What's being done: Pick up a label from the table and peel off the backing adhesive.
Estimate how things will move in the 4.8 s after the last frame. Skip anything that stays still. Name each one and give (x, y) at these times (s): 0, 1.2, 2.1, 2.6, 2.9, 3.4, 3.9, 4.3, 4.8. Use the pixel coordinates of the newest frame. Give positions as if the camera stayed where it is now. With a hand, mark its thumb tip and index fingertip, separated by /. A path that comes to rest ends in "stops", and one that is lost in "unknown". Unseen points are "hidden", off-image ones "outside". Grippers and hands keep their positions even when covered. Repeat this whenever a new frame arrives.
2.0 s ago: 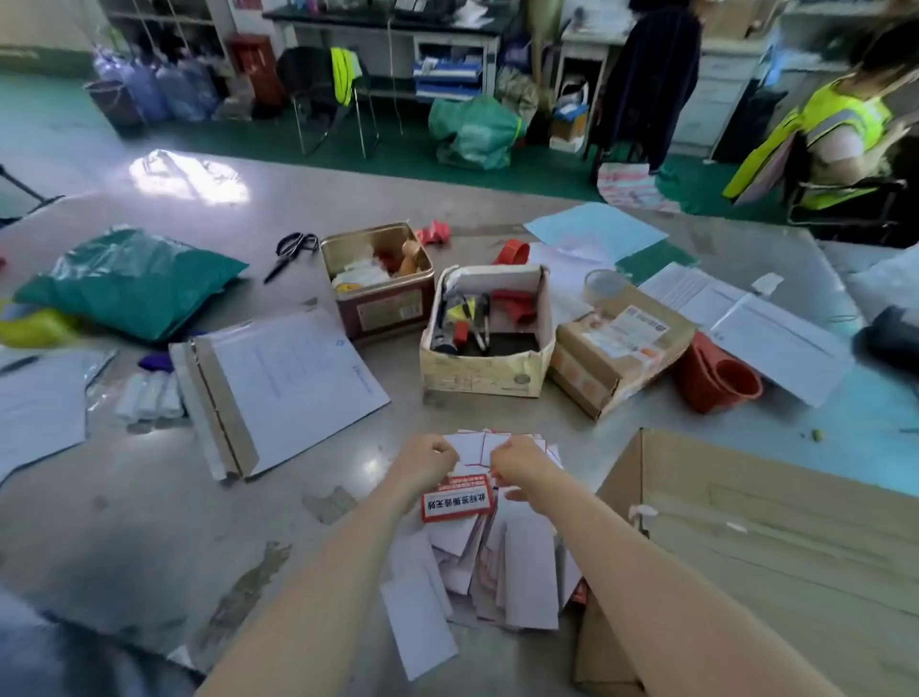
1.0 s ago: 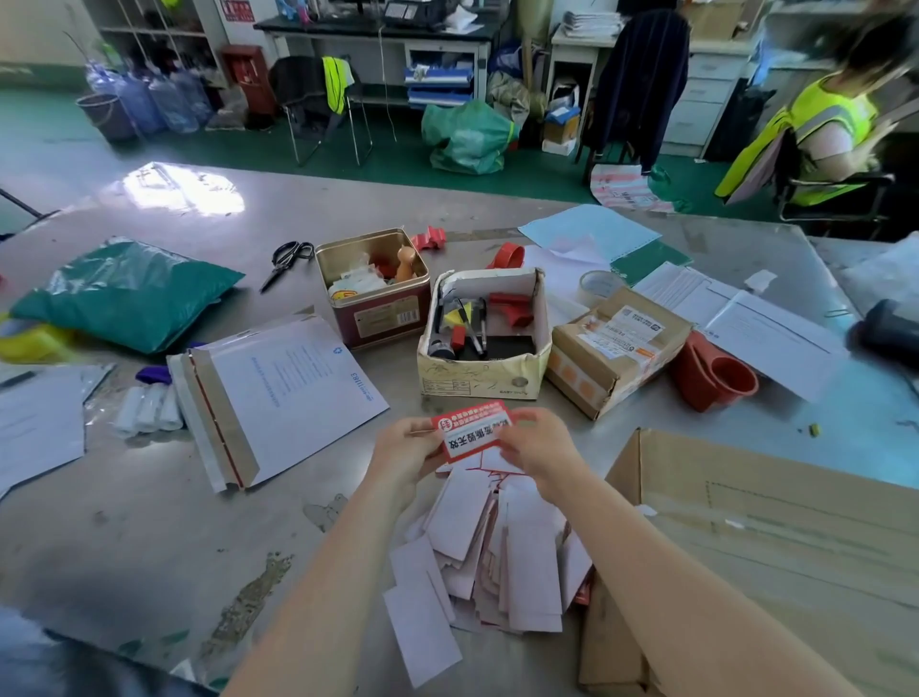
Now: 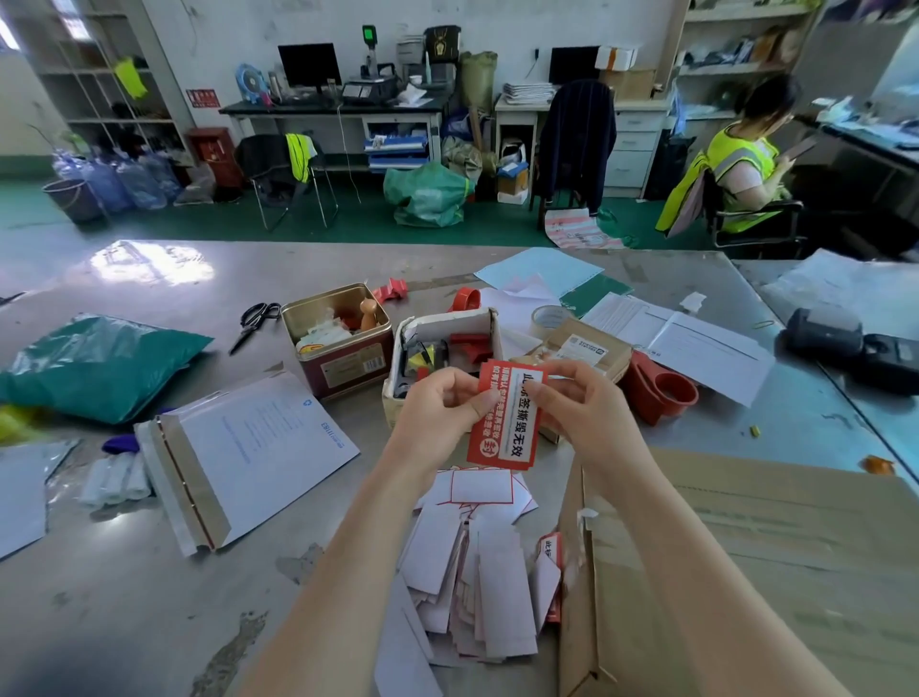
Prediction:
red and white seal label: (508, 414) (471, 466) (482, 461) (494, 449) (498, 451) (488, 423) (472, 440) (474, 459) (474, 461)
left hand: (494, 389)/(489, 392) (400, 536)/(413, 531) (451, 427)/(456, 426) (450, 429)/(462, 434) (455, 443)/(465, 450) (459, 424)/(472, 425) (462, 426)/(478, 428) stops
right hand: (526, 380)/(531, 373) (489, 460)/(477, 461) (499, 451)/(500, 430) (523, 433)/(523, 413) (524, 428)/(525, 408) (472, 442)/(475, 418) (486, 434)/(473, 425) stops

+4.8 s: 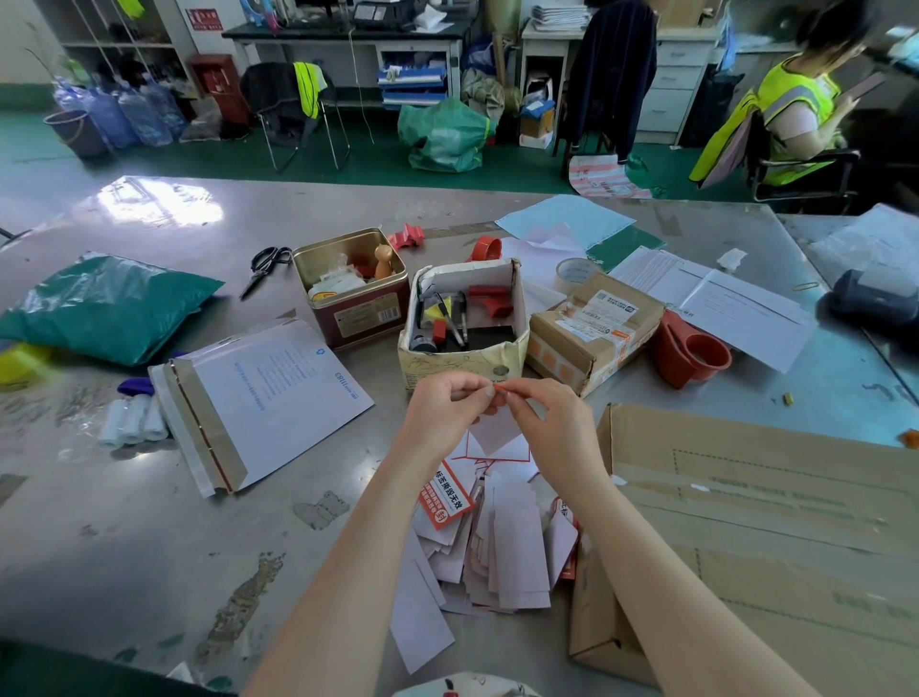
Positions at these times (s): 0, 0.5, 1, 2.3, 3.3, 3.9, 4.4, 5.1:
white label backing paper: hidden hidden hidden hidden (479, 399) (477, 407) (474, 413) (466, 413)
left hand: (489, 386)/(506, 388) (489, 387)/(503, 391) (496, 388)/(506, 394) (489, 384)/(494, 384) (469, 394)/(480, 384) (460, 398)/(472, 391) (445, 407)/(457, 400) (432, 414)/(444, 407)
right hand: (510, 393)/(495, 385) (507, 395)/(496, 386) (506, 389)/(499, 390) (524, 388)/(503, 380) (505, 412)/(491, 406) (509, 404)/(493, 403) (527, 405)/(503, 372) (505, 414)/(493, 407)

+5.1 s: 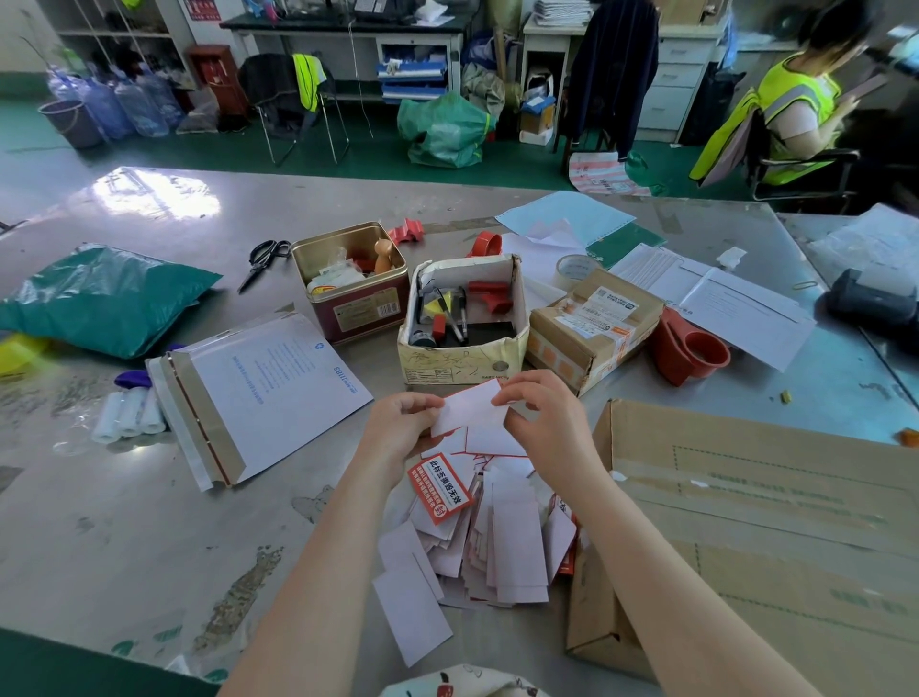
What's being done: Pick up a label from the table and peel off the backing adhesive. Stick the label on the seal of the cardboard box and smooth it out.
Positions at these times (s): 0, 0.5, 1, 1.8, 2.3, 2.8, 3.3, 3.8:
red and white seal label: (505, 402) (520, 394) (526, 412) (540, 387) (638, 422) (657, 478) (654, 491) (646, 495)
white label backing paper: (467, 408) (475, 419) (476, 437) (488, 447) stops
left hand: (432, 408)/(444, 402) (445, 412)/(462, 408) (448, 432)/(457, 444) (524, 342)/(521, 349) (598, 371)/(590, 401) (607, 432)/(596, 458) (603, 443)/(595, 477) (595, 449)/(586, 477)
right hand: (506, 409)/(494, 403) (548, 386)/(530, 375) (536, 406)/(527, 383) (569, 376)/(559, 352) (706, 397)/(691, 410) (725, 454)/(712, 466) (718, 465)/(710, 480) (702, 469)/(703, 490)

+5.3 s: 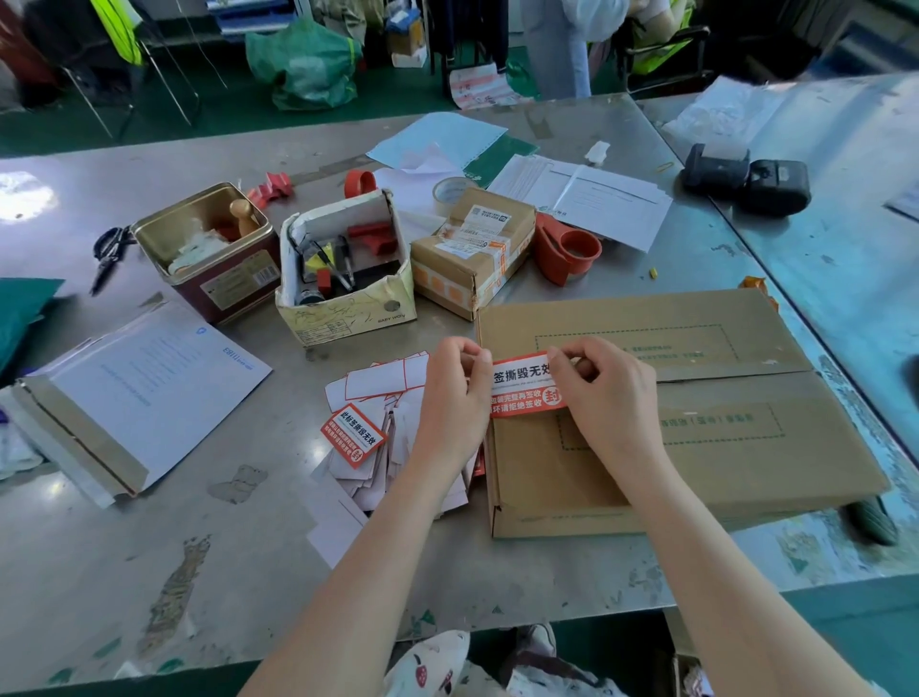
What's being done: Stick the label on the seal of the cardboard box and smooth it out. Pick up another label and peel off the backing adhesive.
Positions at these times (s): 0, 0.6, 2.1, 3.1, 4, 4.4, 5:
red and white seal label: (352, 434) (352, 434) (352, 434) (352, 434) (350, 432) (353, 432) (350, 356)
left hand: (488, 347)/(485, 353) (524, 366)/(494, 348) (501, 393)/(489, 372) (373, 386)/(374, 376) (330, 418)/(329, 410) (331, 419)/(338, 407) (330, 357)/(334, 348)
right hand: (554, 347)/(554, 363) (591, 334)/(578, 342) (532, 396)/(537, 347) (413, 360)/(404, 351) (366, 438)/(381, 417) (364, 435)/(381, 416) (364, 357)/(378, 339)

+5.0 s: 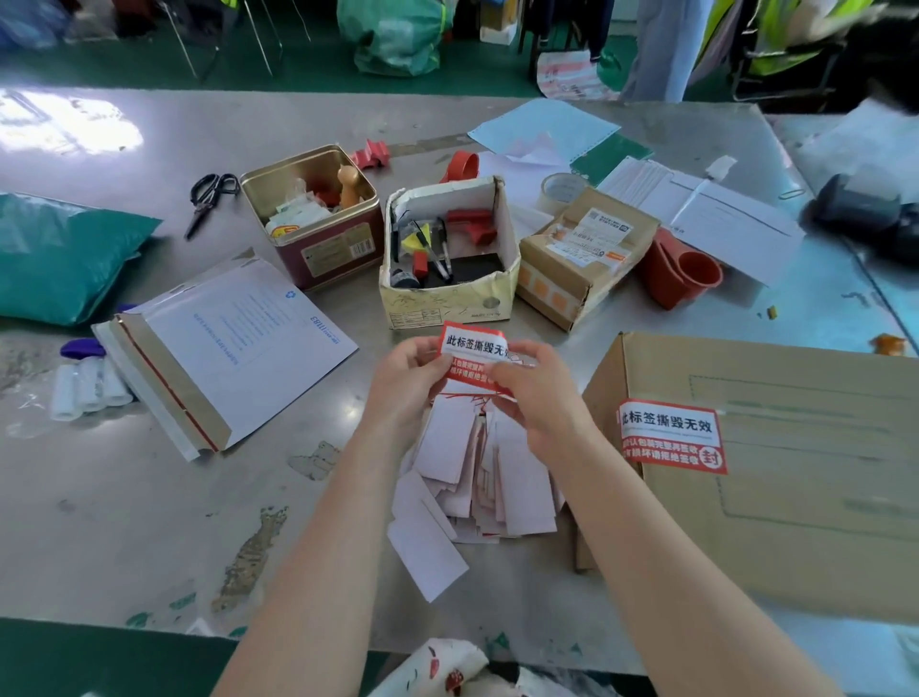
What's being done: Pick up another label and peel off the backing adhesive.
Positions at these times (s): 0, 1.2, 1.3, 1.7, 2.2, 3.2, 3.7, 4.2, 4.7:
red and white seal label: (474, 359) (638, 412) (640, 413) (628, 384) (601, 393) (612, 416) (619, 391) (623, 391) (608, 378)
white label backing paper: hidden hidden hidden hidden hidden hidden hidden (601, 391) (582, 377)
left hand: (447, 355)/(451, 345) (555, 411)/(581, 421) (564, 415)/(586, 424) (569, 379)/(590, 383) (574, 374)/(592, 378) (587, 379)/(601, 385) (596, 377)/(610, 392) (607, 367)/(602, 377) (552, 353)/(554, 357)
right hand: (489, 364)/(501, 345) (673, 363)/(660, 337) (670, 365)/(658, 339) (601, 413)/(589, 374) (605, 393)/(584, 373) (607, 382)/(595, 384) (624, 376)/(614, 341) (620, 376)/(614, 342) (623, 380)/(592, 352)

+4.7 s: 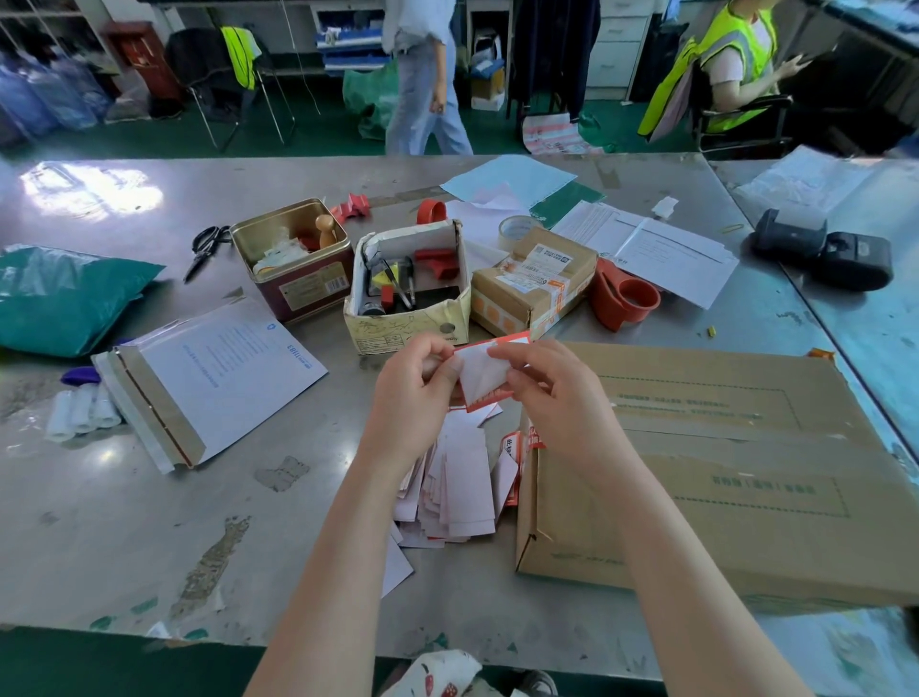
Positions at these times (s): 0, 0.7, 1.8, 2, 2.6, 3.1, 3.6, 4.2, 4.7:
red and white seal label: (494, 369) (472, 377) (446, 349) (446, 338) (445, 306) (449, 316) (452, 327) (446, 327) (479, 321)
white label backing paper: (480, 372) (444, 381) (414, 370) (410, 363) (408, 359) (423, 378) (428, 403) (413, 386) (413, 386)
left hand: (453, 352)/(456, 356) (418, 359)/(421, 366) (398, 360)/(404, 369) (395, 352)/(400, 361) (391, 359)/(397, 357) (398, 378)/(417, 374) (401, 400)/(411, 411) (431, 311)/(432, 294) (453, 311)/(451, 311)
right hand: (514, 374)/(487, 351) (474, 402)/(464, 369) (468, 356)/(458, 312) (463, 342)/(465, 293) (466, 304)/(470, 281) (463, 312)/(464, 294) (461, 321)/(461, 306) (459, 321)/(448, 309) (480, 324)/(481, 298)

